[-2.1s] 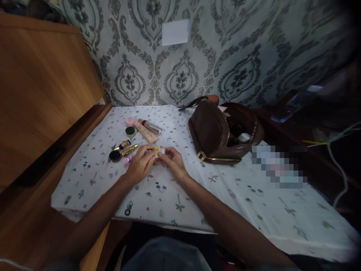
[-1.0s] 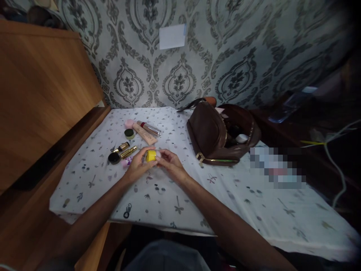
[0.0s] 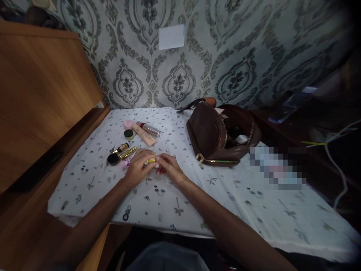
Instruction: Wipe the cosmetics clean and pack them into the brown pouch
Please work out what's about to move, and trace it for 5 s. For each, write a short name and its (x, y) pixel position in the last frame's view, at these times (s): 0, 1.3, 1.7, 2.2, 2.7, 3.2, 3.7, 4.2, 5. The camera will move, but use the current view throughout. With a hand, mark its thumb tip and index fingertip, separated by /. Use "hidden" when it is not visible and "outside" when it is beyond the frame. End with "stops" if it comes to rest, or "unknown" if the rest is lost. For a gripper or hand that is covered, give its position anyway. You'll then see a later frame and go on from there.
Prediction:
small jar with yellow lid: (152, 160) (156, 155) (155, 155) (157, 156) (157, 157) (156, 154) (156, 156) (152, 163) (151, 167)
left hand: (157, 161)/(158, 158) (150, 157)/(152, 150) (155, 161)/(153, 148) (154, 160)/(154, 149) (153, 159)/(154, 151) (152, 157)/(152, 148) (151, 159)/(158, 151) (147, 153)/(150, 157) (149, 156)/(153, 160)
right hand: (155, 156)/(155, 160) (153, 162)/(158, 153) (156, 157)/(157, 153) (162, 151)/(155, 161) (161, 150)/(154, 161) (158, 156)/(158, 155) (153, 161)/(155, 154) (150, 169)/(150, 158) (150, 172)/(145, 161)

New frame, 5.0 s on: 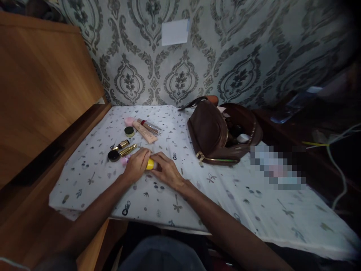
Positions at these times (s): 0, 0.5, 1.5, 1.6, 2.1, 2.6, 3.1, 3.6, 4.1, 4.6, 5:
small jar with yellow lid: (151, 164) (153, 155) (159, 153) (160, 150) (156, 158) (156, 153) (154, 155) (215, 138) (265, 122) (256, 123) (248, 134)
white wipe: (145, 159) (145, 157) (148, 158) (149, 156) (147, 159) (145, 157) (147, 162) (176, 173) hidden hidden hidden
left hand: (149, 153)/(153, 157) (155, 157)/(156, 148) (152, 156)/(154, 145) (153, 157)/(154, 142) (151, 152)/(154, 150) (147, 147)/(150, 152) (155, 157)/(154, 153) (193, 165)/(186, 169) (216, 158)/(237, 148) (217, 157)/(239, 146) (216, 160)/(236, 158)
right hand: (150, 169)/(145, 158) (150, 164)/(154, 152) (154, 159)/(160, 149) (156, 157)/(161, 147) (155, 164)/(152, 153) (154, 161)/(155, 149) (152, 161)/(151, 151) (206, 147)/(210, 132) (252, 130)/(255, 115) (246, 133)/(244, 121) (243, 141)/(241, 140)

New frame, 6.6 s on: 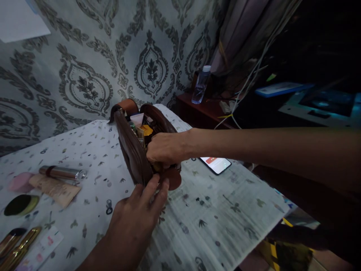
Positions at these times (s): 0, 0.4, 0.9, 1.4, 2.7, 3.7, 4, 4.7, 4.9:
foundation bottle with gold cap: (11, 239) (11, 239) (11, 239) (11, 239) (11, 239) (11, 239) (28, 234) (49, 237) (51, 235)
left hand: (145, 201)/(166, 181) (135, 205)/(165, 181) (139, 201)/(165, 180) (138, 199)/(164, 182) (98, 252)/(126, 226) outside/(5, 223) (8, 249)/(27, 233) (19, 263)/(31, 223) (37, 266)/(10, 239)
right hand: (161, 162)/(158, 162) (164, 164)/(160, 163) (165, 151)/(164, 158) (165, 163)/(169, 167) unknown

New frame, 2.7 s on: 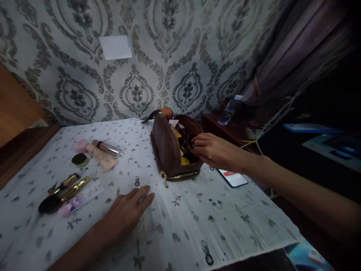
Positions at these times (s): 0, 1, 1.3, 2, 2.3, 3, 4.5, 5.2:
white wipe: hidden hidden hidden (94, 189) (92, 192) (83, 205) (103, 203) (79, 203)
foundation bottle with gold cap: (68, 182) (68, 182) (77, 182) (106, 182) (108, 181) (99, 197) (110, 181) (99, 203)
left hand: (132, 205)/(153, 196) (66, 181)/(73, 167) (72, 184)/(81, 179) (101, 183)/(105, 166) (107, 190)/(100, 168) (90, 181)/(93, 196) (108, 192)/(108, 172) (85, 183)/(89, 179)

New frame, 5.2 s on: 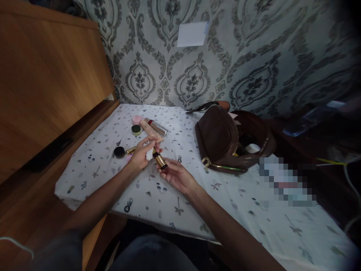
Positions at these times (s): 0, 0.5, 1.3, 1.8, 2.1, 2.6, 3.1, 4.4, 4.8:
white wipe: (149, 154) (151, 157) (149, 159) (149, 159) (148, 159) (149, 163) (150, 168) (192, 173) hidden
foundation bottle with gold cap: (160, 160) (155, 166) (162, 156) (161, 161) (161, 162) (168, 165) (161, 166) (221, 175) (252, 172)
left hand: (158, 141)/(156, 141) (157, 139)/(158, 145) (162, 148)/(163, 147) (160, 147)/(160, 145) (161, 146)/(161, 145) (165, 154)/(165, 159) (163, 149)/(161, 156) (193, 174)/(200, 169) (236, 166)/(238, 157)
right hand: (163, 162)/(157, 160) (153, 172)/(153, 166) (160, 163)/(161, 155) (162, 161)/(159, 159) (164, 162)/(159, 161) (162, 161)/(160, 161) (158, 171)/(157, 165) (211, 172)/(209, 166) (270, 177)/(264, 171)

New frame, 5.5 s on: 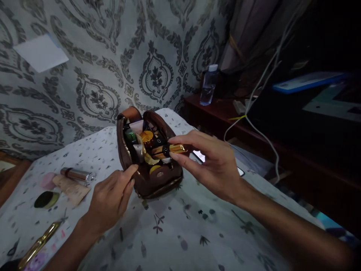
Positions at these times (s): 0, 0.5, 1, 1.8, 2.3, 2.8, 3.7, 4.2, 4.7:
white wipe: hidden hidden hidden hidden hidden (117, 190) (108, 224) (105, 238) (28, 248)
foundation bottle with gold cap: (166, 151) (157, 155) (139, 151) hidden hidden hidden hidden hidden hidden
left hand: (131, 182)/(139, 165) (131, 180)/(140, 161) (132, 179)/(139, 164) (133, 181)/(139, 164) (133, 182)/(140, 164) (122, 188)/(123, 167) (127, 224)/(129, 204) (106, 243)/(108, 225) (23, 248)/(36, 233)
right hand: (172, 153)/(167, 143) (160, 158)/(152, 157) (141, 153)/(136, 151) (138, 152)/(130, 154) (141, 150)/(132, 148) (136, 143)/(137, 146) (161, 175)/(160, 172) unknown

